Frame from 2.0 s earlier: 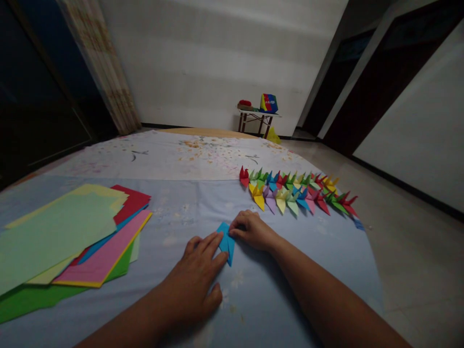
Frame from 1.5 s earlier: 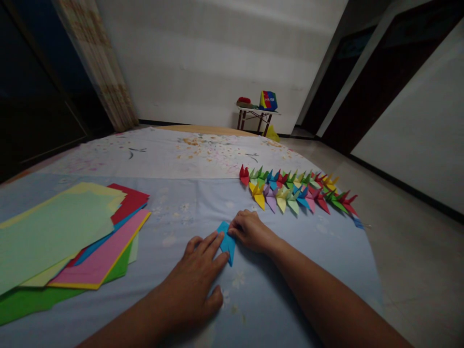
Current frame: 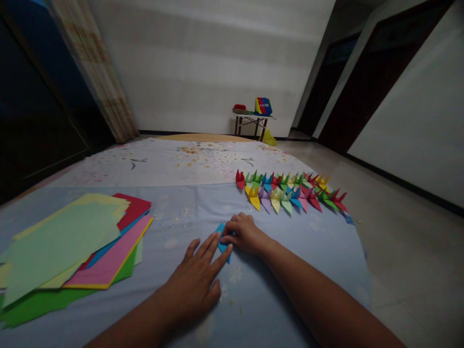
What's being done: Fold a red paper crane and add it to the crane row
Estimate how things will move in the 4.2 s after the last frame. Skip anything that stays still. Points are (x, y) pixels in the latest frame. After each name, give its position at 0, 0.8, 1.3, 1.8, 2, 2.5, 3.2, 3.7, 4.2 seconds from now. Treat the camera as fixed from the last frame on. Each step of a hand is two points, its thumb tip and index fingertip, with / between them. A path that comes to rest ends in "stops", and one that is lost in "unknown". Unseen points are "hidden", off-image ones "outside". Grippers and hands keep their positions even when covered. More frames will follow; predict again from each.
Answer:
folded blue paper: (224, 244) (224, 243) (225, 244) (224, 247) (224, 248) (225, 251) (223, 231) (225, 236) (227, 237)
left hand: (213, 284)/(232, 251) (217, 239)/(219, 235) (220, 240)/(217, 236) (219, 239)/(217, 232) (220, 239)/(218, 236) (218, 236)/(219, 228) (223, 224)/(222, 223) (223, 226)/(223, 222) (222, 228)/(225, 223)
right hand: (221, 242)/(224, 237) (221, 240)/(223, 237) (227, 239)/(228, 230) (226, 240)/(224, 225) (226, 240)/(223, 229) (227, 240)/(223, 232) (228, 224)/(228, 221) stops

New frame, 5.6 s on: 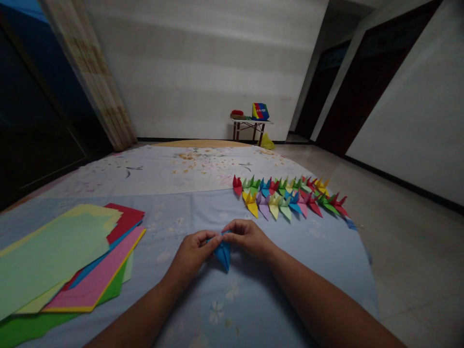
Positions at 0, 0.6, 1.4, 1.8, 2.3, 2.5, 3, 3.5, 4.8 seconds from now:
left hand: (223, 237)/(223, 242) (222, 237)/(222, 237) (223, 238)/(223, 241) (222, 238)/(222, 242) (217, 233)/(219, 237) (217, 232)/(220, 235) (218, 230)/(219, 241) (214, 226)/(219, 237) (220, 234)/(221, 238)

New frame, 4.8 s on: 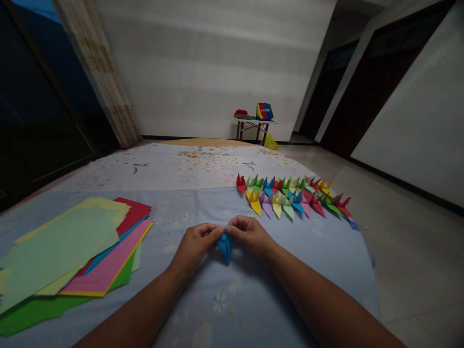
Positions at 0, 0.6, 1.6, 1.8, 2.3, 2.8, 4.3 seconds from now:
left hand: (224, 229)/(225, 233) (223, 227)/(224, 234) (218, 222)/(220, 221) (226, 230)/(223, 222) (224, 239)/(227, 231) (226, 235)/(223, 237) (220, 234)/(222, 231)
right hand: (226, 228)/(229, 232) (227, 227)/(230, 231) (229, 234)/(226, 221) (230, 228)/(228, 227) stops

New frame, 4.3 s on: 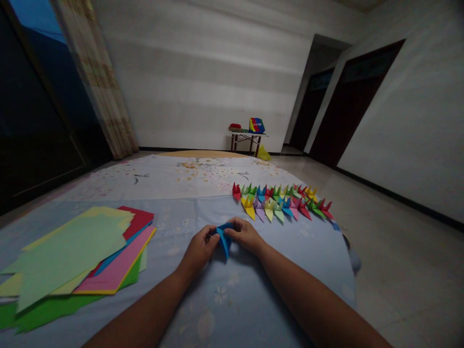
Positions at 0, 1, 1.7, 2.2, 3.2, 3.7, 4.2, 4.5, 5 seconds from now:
folded blue paper: (224, 239) (220, 235) (220, 231) (221, 229) (222, 228) (221, 228) (221, 232) (220, 235) (222, 240)
left hand: (220, 235)/(222, 233) (212, 226)/(217, 227) (212, 227)/(215, 222) (213, 230)/(215, 220) (218, 229)/(214, 222) (218, 228)/(214, 223) (219, 235)/(214, 225) (218, 238)/(218, 223) (222, 234)/(219, 229)

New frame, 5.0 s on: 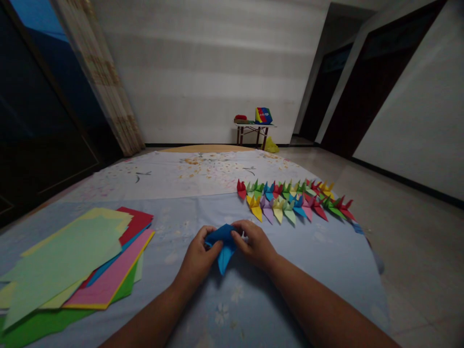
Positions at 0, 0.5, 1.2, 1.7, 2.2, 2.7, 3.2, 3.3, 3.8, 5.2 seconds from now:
folded blue paper: (224, 246) (226, 248) (222, 245) (220, 247) (217, 244) (215, 239) (215, 240) (217, 242) (217, 244) (223, 255)
left hand: (224, 241)/(220, 234) (225, 243)/(225, 232) (224, 237)/(223, 235) (223, 236)/(217, 236) (220, 234)/(213, 233) (219, 230)/(217, 229) (219, 230)/(219, 230) (221, 232)/(220, 231) (223, 233)/(222, 233) (232, 256)/(230, 238)
right hand: (233, 236)/(231, 230) (231, 236)/(230, 236) (231, 234)/(229, 237) (232, 231)/(225, 231) (227, 238)/(229, 233) (230, 235)/(229, 230) (231, 234)/(228, 231) (229, 236)/(226, 232) (232, 232)/(226, 236) (229, 238)/(233, 241)

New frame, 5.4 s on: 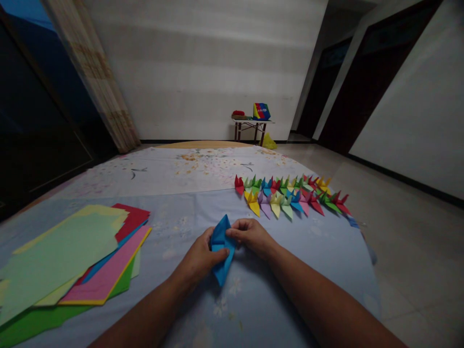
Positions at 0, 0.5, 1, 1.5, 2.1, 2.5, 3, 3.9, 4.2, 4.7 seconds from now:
folded blue paper: (222, 249) (224, 256) (225, 256) (225, 257) (225, 258) (223, 255) (225, 257) (227, 260) (228, 260) (224, 253)
left hand: (230, 252)/(228, 232) (230, 261)/(233, 235) (228, 261)/(230, 234) (227, 262)/(229, 233) (228, 263)/(231, 234) (228, 261)/(230, 232) (228, 262)/(227, 231) (231, 266)/(229, 231) (231, 266)/(228, 230) (230, 259)/(227, 229)
right hand: (226, 233)/(231, 236) (229, 230)/(233, 232) (230, 230)/(230, 231) (230, 230)/(232, 232) (230, 230)/(232, 232) (233, 230)/(231, 231) (231, 229)/(231, 233) (234, 227)/(236, 229) (237, 219)/(237, 229) (231, 230)/(232, 233)

